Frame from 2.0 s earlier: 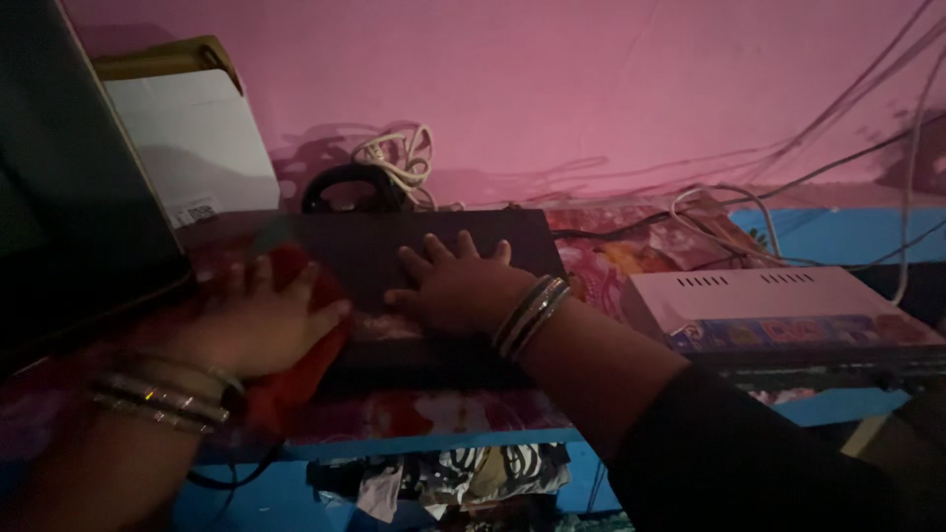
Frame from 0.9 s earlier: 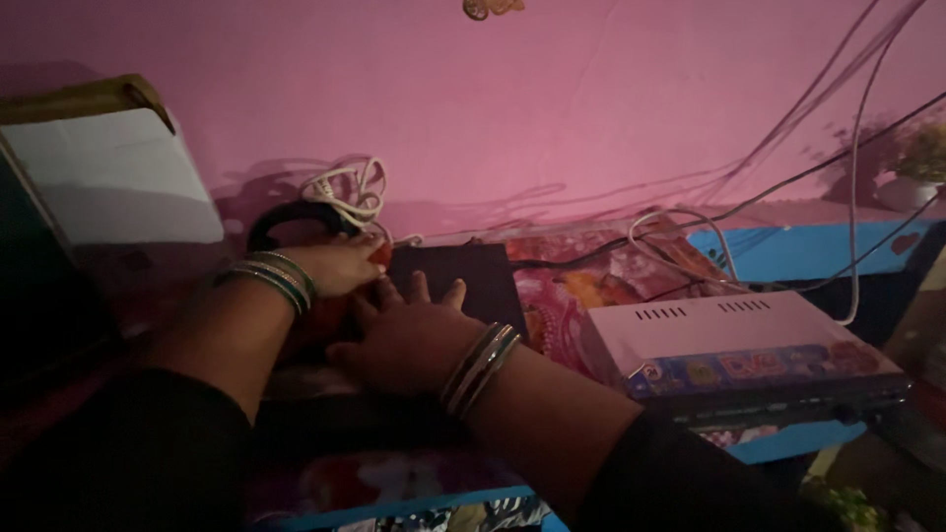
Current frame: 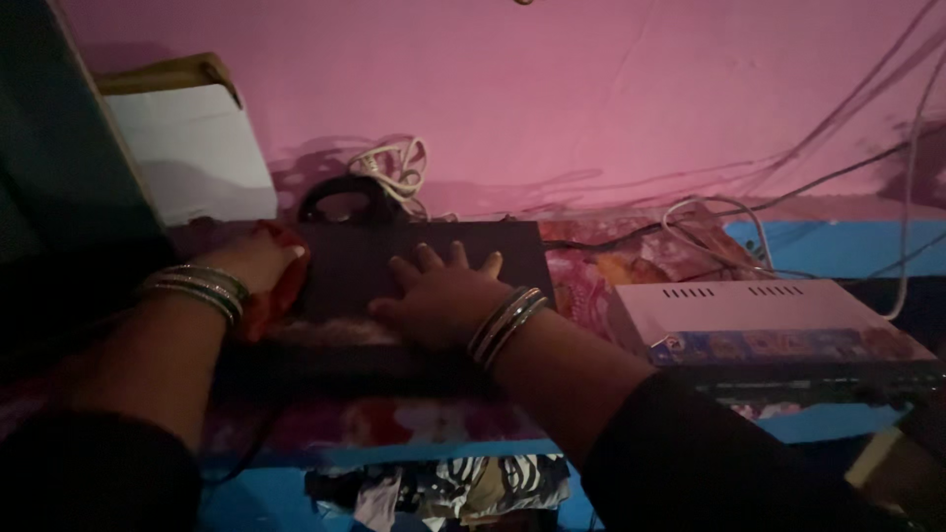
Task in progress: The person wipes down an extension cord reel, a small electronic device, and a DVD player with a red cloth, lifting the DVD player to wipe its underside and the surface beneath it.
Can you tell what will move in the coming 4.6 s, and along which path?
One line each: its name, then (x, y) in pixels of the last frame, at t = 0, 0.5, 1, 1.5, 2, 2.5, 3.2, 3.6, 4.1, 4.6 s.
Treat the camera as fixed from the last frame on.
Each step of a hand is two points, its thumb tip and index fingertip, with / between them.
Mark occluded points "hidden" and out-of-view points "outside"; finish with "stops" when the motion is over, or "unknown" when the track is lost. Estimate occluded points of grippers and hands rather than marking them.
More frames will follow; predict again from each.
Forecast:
red cloth: (273, 288) (176, 358) (193, 401) (196, 384) (85, 381) (171, 314) (262, 251) (354, 168) (228, 134) (337, 109)
black DVD player: (396, 303) (396, 303) (396, 303) (396, 303) (378, 317) (315, 259) (346, 237) (343, 182) (306, 161) (314, 153)
left hand: (297, 254)/(285, 252) (202, 321)/(197, 285) (178, 382)/(152, 375) (214, 400)/(162, 367) (40, 366)/(43, 353) (216, 311)/(176, 248) (285, 175)/(239, 191) (407, 86)/(360, 101) (205, 73)/(181, 97) (393, 36)/(350, 35)
right hand: (373, 310)/(397, 257) (350, 318)/(375, 262) (298, 426)/(316, 323) (296, 419)/(316, 326) (332, 438)/(308, 337) (296, 347)/(314, 288) (473, 242)/(445, 166) (477, 173)/(485, 132) (452, 115)/(458, 86) (445, 99)/(456, 84)

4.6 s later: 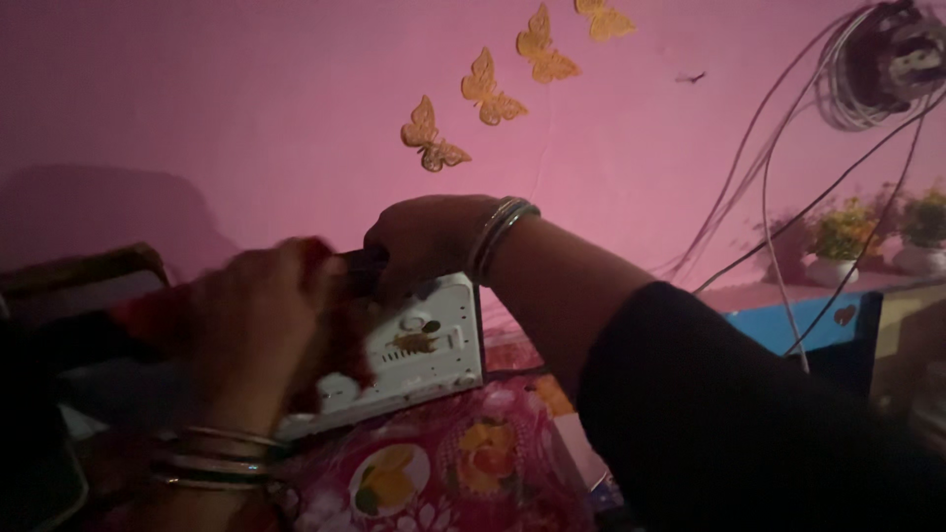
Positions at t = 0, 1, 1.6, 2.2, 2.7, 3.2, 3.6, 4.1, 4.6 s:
red cloth: (288, 325) (281, 326) (224, 352) (271, 343) (395, 305) (372, 304) (414, 320) (466, 378) (383, 326)
black DVD player: (273, 355) (274, 351) (275, 360) (279, 379) (298, 365) (298, 360) (293, 356) (311, 347) (321, 338)
left hand: (335, 260)/(300, 260) (317, 241)/(311, 244) (209, 283)/(191, 311) (270, 264)/(263, 282) (418, 263)/(401, 232) (413, 293)/(392, 228) (473, 376)/(465, 310) (467, 421)/(510, 387) (368, 365)/(406, 317)
right hand: (383, 306)/(394, 287) (390, 301)/(395, 277) (381, 301)/(392, 279) (421, 283)/(415, 270) (436, 276)/(427, 271) (437, 246)/(423, 245) (431, 243)/(422, 244) (440, 233)/(430, 233) (451, 231)/(439, 227)

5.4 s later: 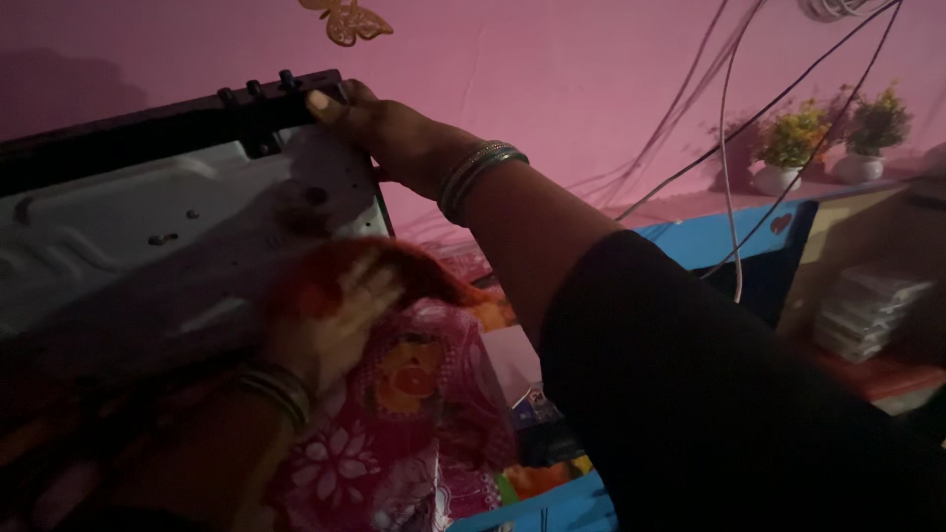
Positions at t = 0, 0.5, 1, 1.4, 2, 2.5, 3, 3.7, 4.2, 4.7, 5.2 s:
red cloth: (362, 281) (299, 217) (292, 233) (335, 286) (326, 208) (261, 255) (38, 255) (212, 329) (32, 367) outside outside
black DVD player: (163, 236) (180, 230) (173, 237) (184, 240) (151, 241) (132, 234) (146, 235) (141, 243) (64, 306) (121, 400) (193, 446)
left hand: (361, 290)/(376, 244) (330, 316)/(365, 282) (369, 314)/(392, 281) (328, 335)/(346, 303) (356, 242)/(358, 182) (273, 306)/(287, 249) (178, 253)/(97, 238) (281, 310)/(248, 269) (100, 326)/(58, 313) outside outside
right hand: (313, 99)/(313, 96) (328, 96)/(325, 95) (327, 103)/(325, 107) (333, 102)/(329, 95) (312, 94)/(312, 99) (309, 83)/(317, 73) (306, 71)/(313, 89) (287, 86)/(295, 95) (278, 166)/(279, 138) (354, 373)/(323, 315) (374, 473)/(318, 433)

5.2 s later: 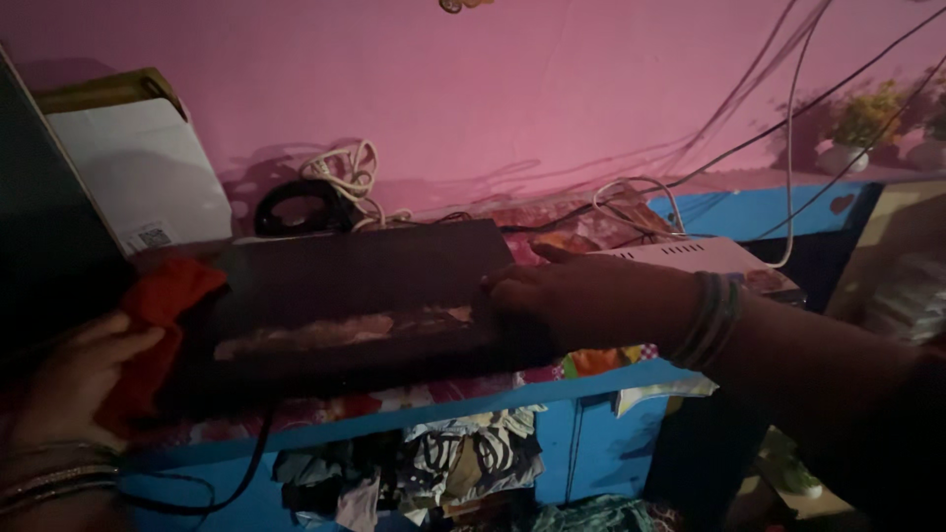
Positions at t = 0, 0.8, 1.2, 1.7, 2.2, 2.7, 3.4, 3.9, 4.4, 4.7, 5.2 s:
red cloth: (155, 325) (335, 309) (287, 286) (313, 302) (260, 290) (324, 338) (246, 296) (214, 294) (313, 272) (304, 262) (233, 282)
left hand: (151, 329)/(130, 329) (382, 260)/(371, 264) (312, 312)/(338, 285) (388, 314)/(375, 292) (286, 274)/(260, 251) (392, 298)/(392, 307) (318, 332)/(293, 283) (259, 250)/(248, 228) (366, 214)/(380, 228) (330, 226)/(330, 234) (266, 245)/(259, 250)
right hand: (531, 341)/(488, 304) (463, 341)/(399, 275) (396, 308)/(399, 255) (394, 305)/(395, 256) (390, 305)/(402, 251) (368, 241)/(355, 262) (352, 273)/(367, 239) (357, 276)/(354, 246) (343, 270)/(358, 229) (345, 270)/(361, 233) (345, 264)/(366, 229)

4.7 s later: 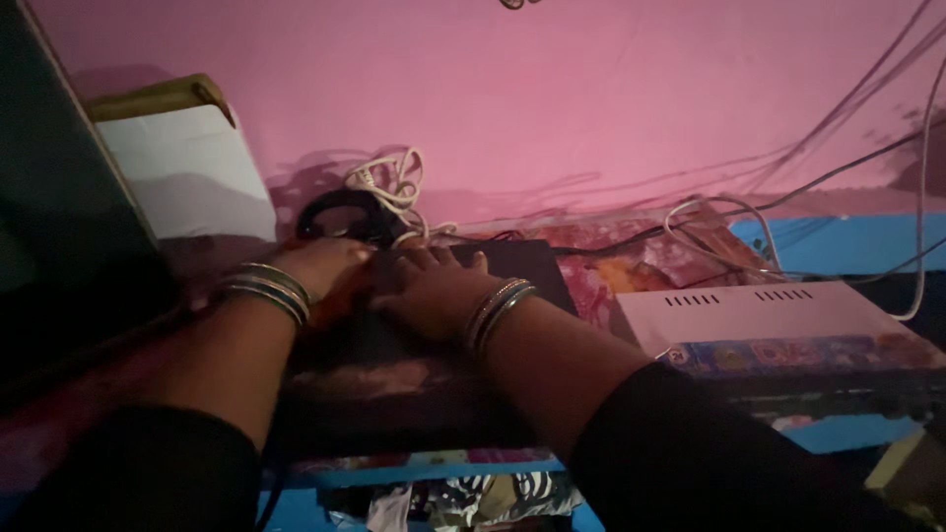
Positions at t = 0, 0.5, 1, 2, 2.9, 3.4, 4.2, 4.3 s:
red cloth: (337, 293) (266, 313) (223, 385) (273, 305) (212, 361) (306, 346) (424, 327) (435, 334)
left hand: (363, 257)/(364, 264) (299, 276)/(294, 280) (257, 377)/(266, 351) (319, 313)/(323, 302) (283, 372)/(261, 397) (377, 361)/(361, 362) (471, 351)/(475, 325) (476, 351)/(491, 320)
right hand: (375, 310)/(394, 268) (375, 304)/(399, 264) (372, 305)/(394, 263) (377, 300)/(396, 256) (372, 306)/(397, 277) (414, 333)/(421, 290) (559, 413)/(474, 330) (502, 344)/(483, 290)

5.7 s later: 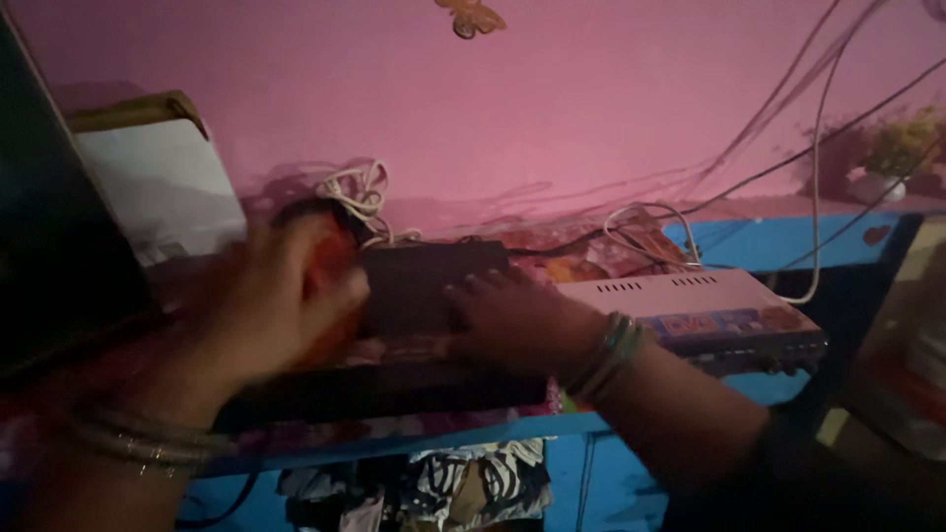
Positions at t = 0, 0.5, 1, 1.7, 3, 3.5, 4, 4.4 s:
red cloth: (322, 288) (224, 313) (251, 367) (280, 287) (372, 271) (505, 255) (474, 262) (501, 296)
black DVD player: (362, 325) (358, 331) (346, 330) (331, 326) (403, 302) stops
left hand: (356, 278)/(326, 233) (229, 331)/(235, 321) (247, 429)/(265, 375) (317, 281)/(277, 318) (374, 270)/(371, 264) (510, 258)/(525, 258) (482, 264)/(469, 273) (516, 313)/(513, 313)
right hand: (452, 361)/(449, 326) (312, 435)/(325, 327) (305, 429)/(310, 335) (322, 399)/(304, 338) (470, 330)/(490, 279) (468, 318)/(517, 252) (510, 391)/(511, 304) (504, 373)/(536, 255)

